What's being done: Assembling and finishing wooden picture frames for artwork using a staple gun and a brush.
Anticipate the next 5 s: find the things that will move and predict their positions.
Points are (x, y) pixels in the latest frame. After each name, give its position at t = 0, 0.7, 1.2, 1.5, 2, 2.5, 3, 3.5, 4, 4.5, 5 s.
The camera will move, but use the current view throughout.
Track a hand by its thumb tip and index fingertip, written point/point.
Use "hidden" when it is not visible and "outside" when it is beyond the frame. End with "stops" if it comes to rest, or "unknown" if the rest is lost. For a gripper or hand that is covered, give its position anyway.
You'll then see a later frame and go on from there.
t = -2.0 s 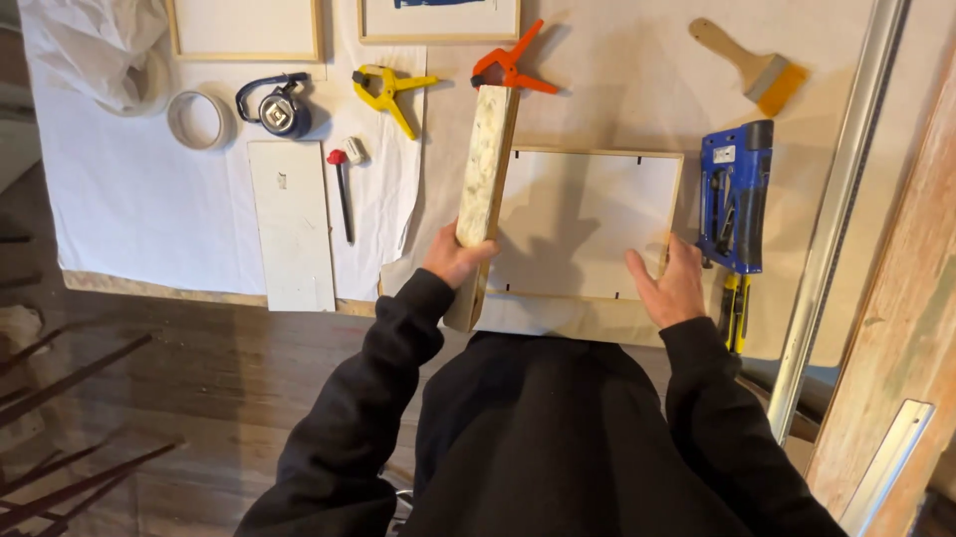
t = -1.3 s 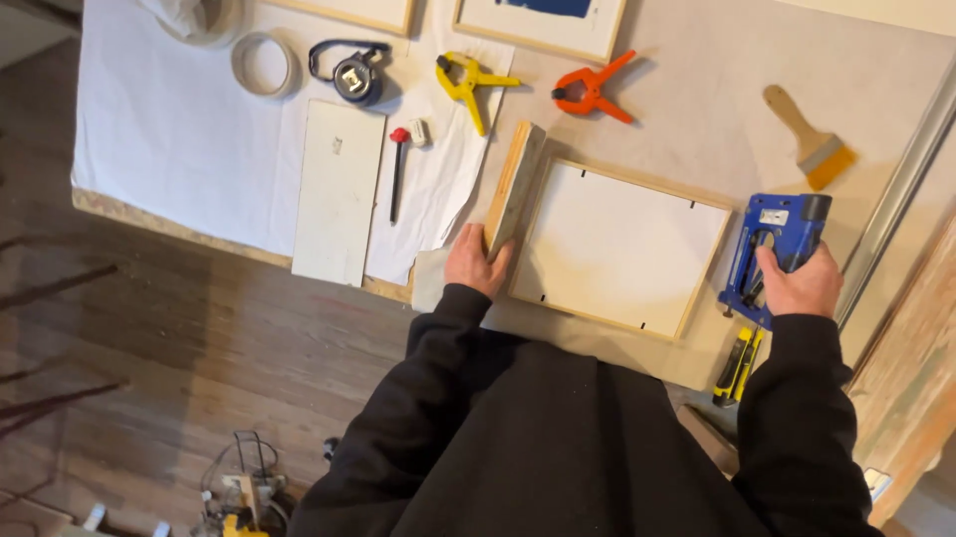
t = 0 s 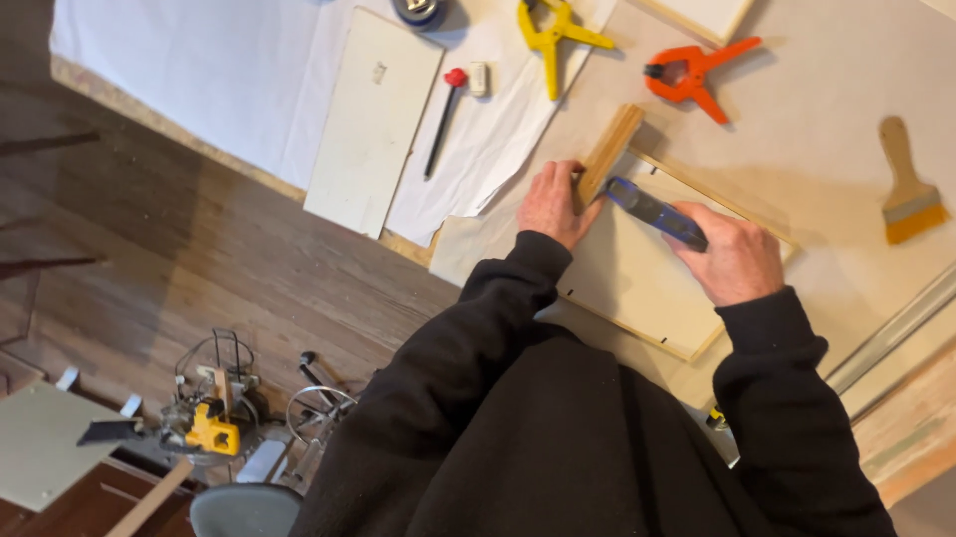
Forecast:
wooden block with a whitish face: (595, 172) (594, 171) (597, 170) (598, 169) (597, 168) (597, 166) (583, 174) (581, 189) (582, 186) stops
blue staple gun: (665, 218) (654, 216) (654, 213) (655, 216) (655, 209) (651, 208) (619, 280) (601, 294) stops
left hand: (605, 205)/(580, 169) (598, 197)/(576, 171) (599, 197)/(577, 170) (597, 197)/(578, 170) (599, 196)/(576, 172) (599, 193)/(575, 173) (558, 273)/(541, 214) (555, 267)/(539, 229) stops
right hand: (674, 243)/(673, 210) (675, 240)/(674, 208) (675, 238)/(675, 202) (674, 239)/(674, 204) (658, 231)/(681, 220) (648, 224)/(687, 225) (626, 296)/(638, 278) (611, 306)/(632, 292) stops

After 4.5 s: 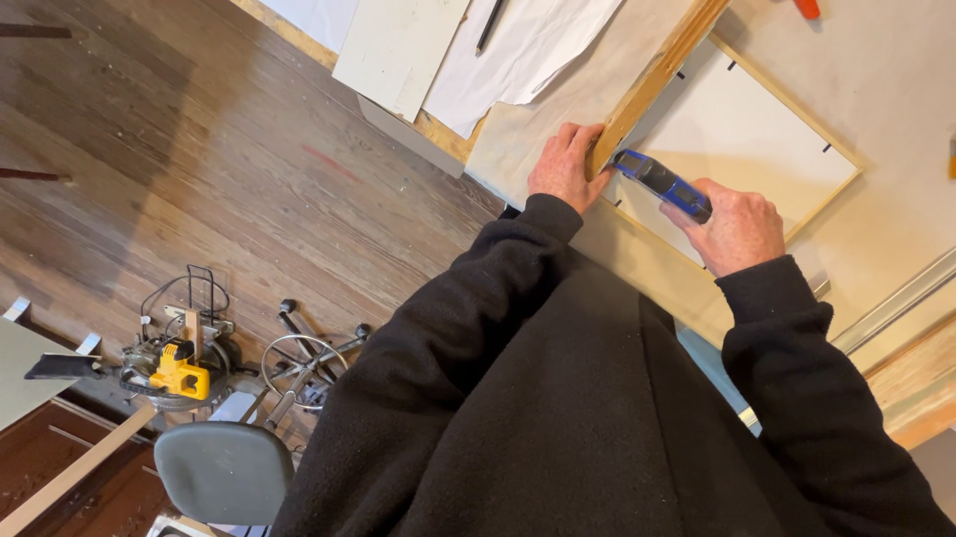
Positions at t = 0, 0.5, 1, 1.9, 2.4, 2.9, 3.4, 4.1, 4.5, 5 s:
wooden block with a whitish face: (654, 78) (655, 73) (656, 73) (660, 77) (648, 86) (551, 167) (613, 242) (737, 75) (772, 136) (719, 90)
blue staple gun: (666, 186) (663, 185) (664, 185) (728, 211) (892, 265) (885, 250) stops
wooden picture frame with yellow fish artwork: (720, 160) (720, 160) (720, 160) (720, 160) (720, 160) (720, 160) (705, 179) (686, 160) (680, 169) (680, 173)
left hand: (607, 169)/(599, 130) (607, 167)/(597, 129) (599, 171)/(595, 127) (598, 170)/(597, 126) (612, 148)/(609, 106) (570, 204)/(559, 177) (623, 288)/(619, 260) (682, 138)/(712, 57) (714, 160)/(744, 119) (655, 137)/(682, 88)
right hand: (667, 210)/(692, 201) (665, 209)/(687, 203) (659, 203)/(693, 215) (727, 235)/(749, 222) (887, 256)/(869, 268) (928, 256)/outside (744, 141)/(768, 120) (650, 232)/(655, 226) (636, 234)/(628, 235) (713, 270)/(730, 270)

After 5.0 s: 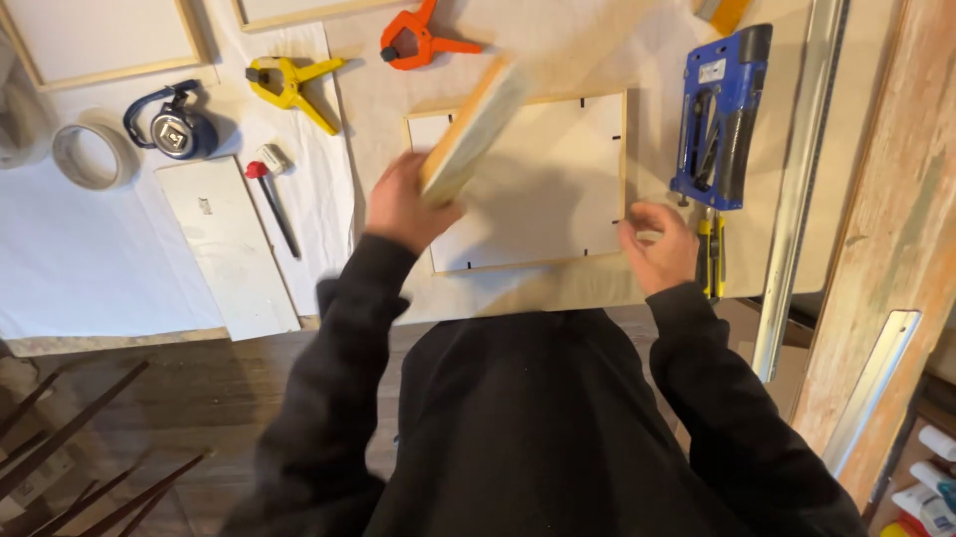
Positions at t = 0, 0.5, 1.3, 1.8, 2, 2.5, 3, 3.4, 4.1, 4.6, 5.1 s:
wooden block with a whitish face: (466, 137) (403, 243) (396, 241) (387, 195) (395, 188) (395, 186) (397, 180) (394, 179) (394, 185) (403, 177) (388, 177)
blue staple gun: (720, 118) (720, 118) (720, 118) (720, 118) (720, 118) (691, 131) (486, 178) (456, 175) (475, 170) (443, 179) (433, 174)
wooden picture frame with yellow fish artwork: (523, 182) (518, 183) (513, 187) (505, 188) (495, 191) stops
left hand: (457, 211)/(443, 159) (430, 273)/(409, 266) (432, 264)/(406, 263) (406, 229)/(384, 223) (410, 222)/(382, 206) (408, 193)/(378, 174) (420, 187)/(386, 172) (417, 191)/(381, 175) (424, 192)/(389, 178) (421, 188)/(388, 175) (407, 184)/(373, 176)
right hand: (618, 226)/(632, 212) (609, 225)/(622, 210) (604, 179)/(600, 146) (603, 185)/(608, 135) (689, 119)/(757, 52) (690, 120)/(710, 112) (480, 197)/(450, 166) (458, 195)/(424, 165) (454, 171)/(440, 167) (480, 191)/(468, 159) (464, 186)/(465, 155)

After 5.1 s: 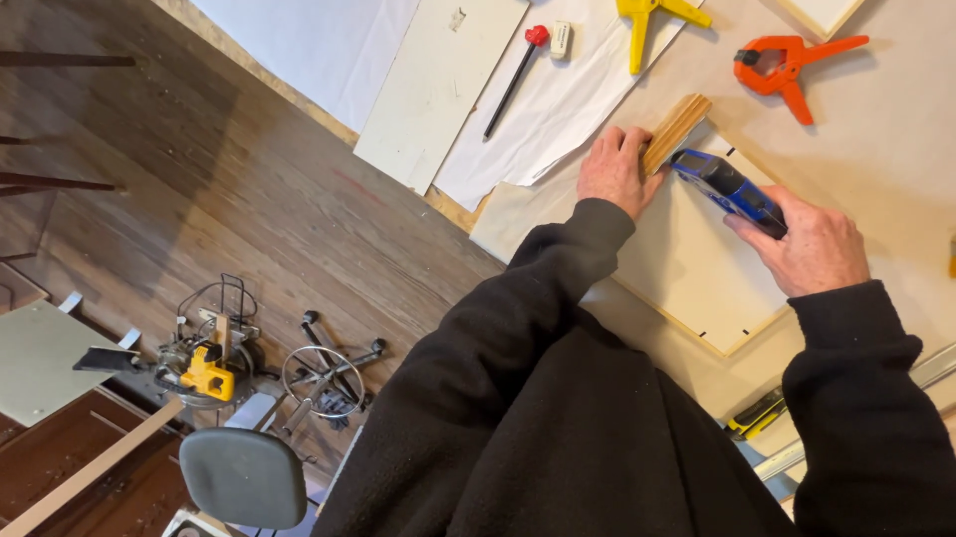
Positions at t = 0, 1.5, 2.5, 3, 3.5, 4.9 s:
wooden block with a whitish face: (657, 151) (686, 140) (686, 140) (678, 151) (677, 136) (678, 153)
blue staple gun: (729, 194) (751, 247) (690, 253) (687, 251) (692, 234) (905, 349)
left hand: (663, 170)/(648, 139) (639, 213)/(636, 154) (630, 222)/(641, 173) (629, 234)/(626, 182) (635, 216)/(623, 173) (632, 216)/(628, 177)
right hand: (733, 225)/(757, 203) (748, 277)/(773, 254) (721, 263)/(711, 264) (702, 286)/(713, 261) (697, 267)/(714, 246) (896, 361)/(917, 384)

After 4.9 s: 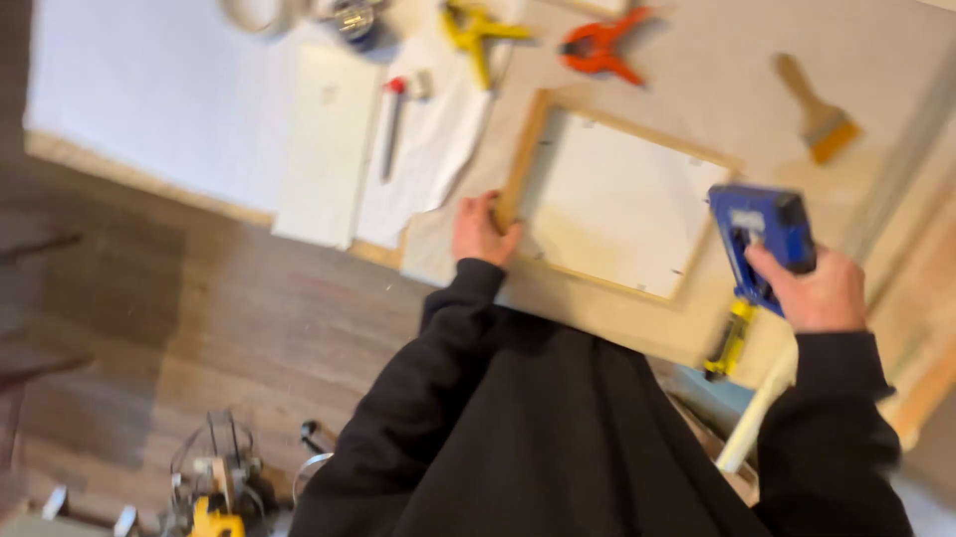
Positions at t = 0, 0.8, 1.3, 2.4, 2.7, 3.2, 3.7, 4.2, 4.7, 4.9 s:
wooden block with a whitish face: (523, 161) (515, 165) (192, 139) (51, 93) stops
blue staple gun: (763, 243) (863, 219) (523, 158) (197, 111) (134, 110) stops
wooden picture frame with yellow fish artwork: (624, 201) (624, 201) (624, 201) (624, 201) (624, 201) (572, 205) (632, 158) (742, 193) (736, 182) (731, 181)
left hand: (515, 224)/(496, 195) (514, 221)/(495, 202) (232, 177)/(170, 161) (93, 67)/(32, 36) (380, 182)/(373, 156) (478, 204)/(466, 177) (500, 185)/(478, 144) (493, 221)/(495, 144) (501, 214)/(500, 139) (496, 213)/(495, 139)
right hand: (755, 255)/(783, 267) (861, 212)/(862, 212) (517, 156)/(519, 165) (141, 145)/(184, 124) (409, 201)/(413, 184) (633, 248)/(655, 232) (715, 217)/(751, 178) (927, 314)/outside (905, 310)/outside (898, 310)/outside

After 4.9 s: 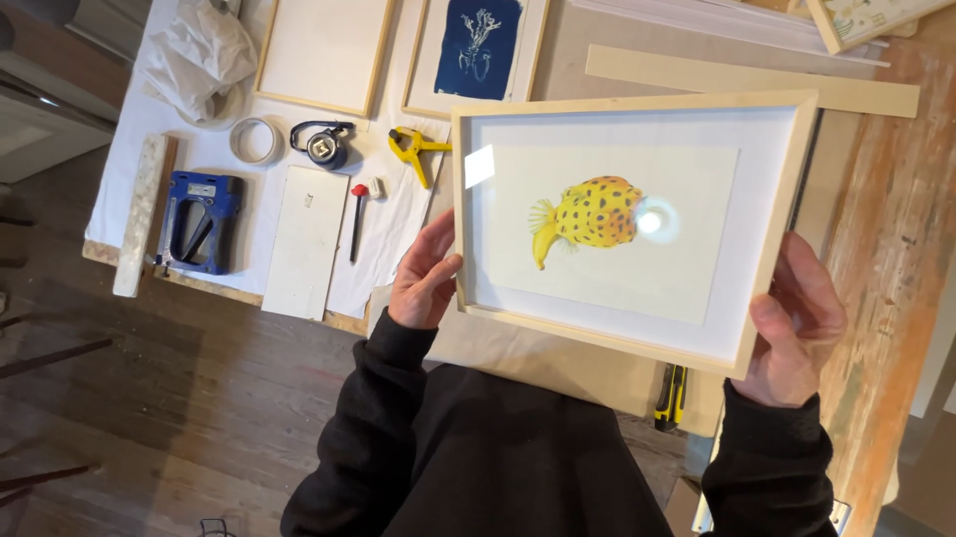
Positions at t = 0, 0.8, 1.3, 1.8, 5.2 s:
wooden picture frame with yellow fish artwork: (618, 225) (625, 221) (617, 228) (611, 247) hidden
right hand: (756, 308)/(796, 245) (769, 295)/(802, 235) (772, 302)/(779, 214) (761, 312)/(792, 229) unknown

